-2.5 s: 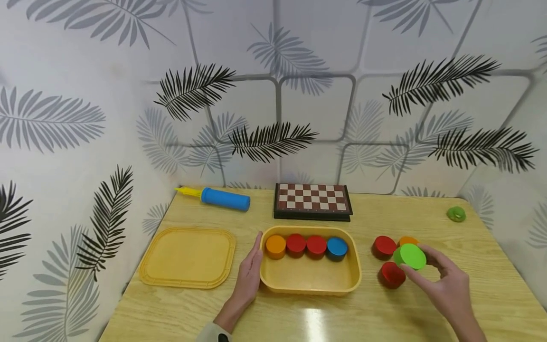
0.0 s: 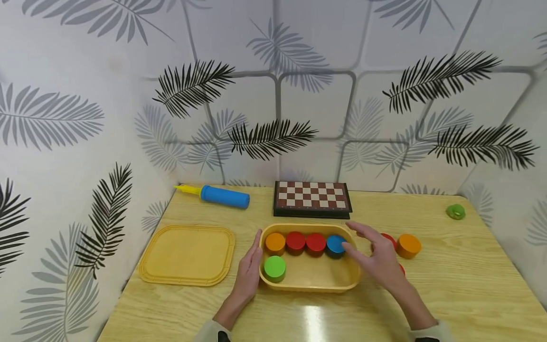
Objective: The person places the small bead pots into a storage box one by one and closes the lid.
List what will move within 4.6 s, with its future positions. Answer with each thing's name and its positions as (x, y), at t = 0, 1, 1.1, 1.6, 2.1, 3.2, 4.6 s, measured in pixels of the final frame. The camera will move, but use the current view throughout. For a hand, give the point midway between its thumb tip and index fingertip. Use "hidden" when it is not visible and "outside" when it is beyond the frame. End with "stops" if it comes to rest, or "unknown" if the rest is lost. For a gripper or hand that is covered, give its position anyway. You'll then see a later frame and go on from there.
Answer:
red bead pot: (402, 270) (393, 271) (393, 271) (393, 272) (393, 273) (394, 261) (307, 266)
right hand: (341, 229) (382, 258) (382, 259) (382, 262) (382, 263) (384, 253) (303, 261)

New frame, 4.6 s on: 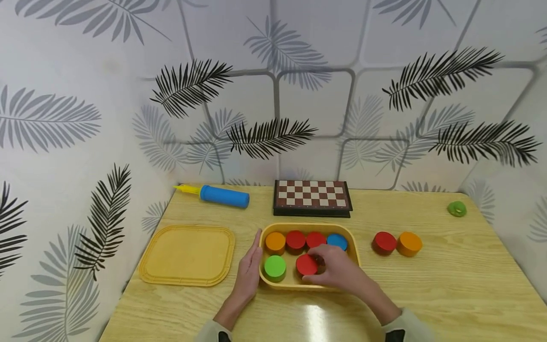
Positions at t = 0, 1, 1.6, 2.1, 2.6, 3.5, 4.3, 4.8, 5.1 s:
red bead pot: (307, 266) (295, 267) stops
red bead pot: (384, 243) (384, 243) (383, 243) (379, 247) (377, 248) (381, 248) (379, 243) (353, 247) (335, 257)
right hand: (303, 260) (337, 228) (374, 235) (370, 238) (369, 239) (373, 240) (371, 236) (346, 240) (330, 250)

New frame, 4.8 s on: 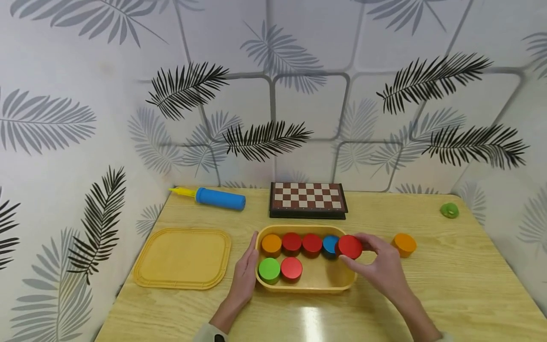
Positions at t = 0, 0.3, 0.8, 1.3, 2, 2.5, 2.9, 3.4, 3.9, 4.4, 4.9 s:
red bead pot: (349, 248) (331, 258) (315, 269) stops
orange bead pot: (403, 245) (403, 245) (403, 245) (403, 245) (403, 245) (403, 245) (405, 243) (405, 243) (408, 245) (407, 244) (388, 243)
right hand: (342, 241) (325, 251) (311, 264) (310, 261) (375, 227) (397, 229) (393, 235) (394, 236) (396, 236) (395, 236) (378, 235)

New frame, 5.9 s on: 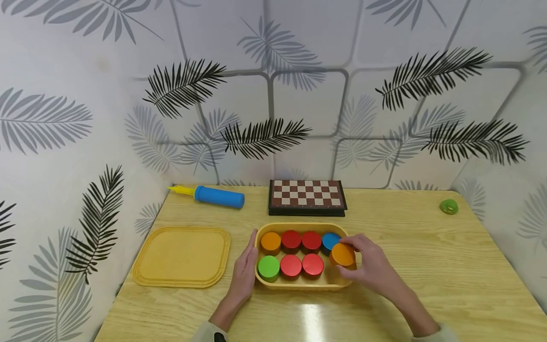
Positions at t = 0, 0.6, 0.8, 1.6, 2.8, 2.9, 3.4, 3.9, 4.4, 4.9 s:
orange bead pot: (342, 256) (336, 264) stops
yellow storage box lid: (182, 256) (182, 256) (182, 256) (182, 256) (182, 256) (182, 256) (182, 256) (186, 257) (176, 258) (182, 239)
left hand: (259, 233) (258, 232) (258, 232) (253, 233) (154, 239) (151, 240) (154, 236) (159, 235) (143, 237) (138, 224)
right hand: (334, 250) (327, 256) (327, 258) (362, 231) (253, 285) (237, 292) (212, 271) (219, 260) (216, 260) (231, 248)

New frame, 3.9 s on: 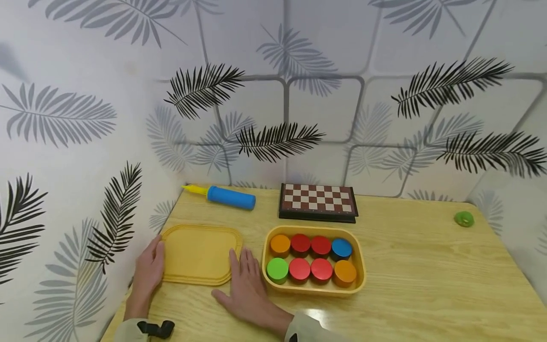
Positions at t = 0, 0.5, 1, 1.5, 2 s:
yellow storage box lid: (198, 254) (189, 254) (198, 234) (241, 225) (314, 225)
left hand: (171, 232) (157, 233) (154, 220) unknown
right hand: (228, 260) (226, 259) (243, 247) (302, 225) (365, 216)

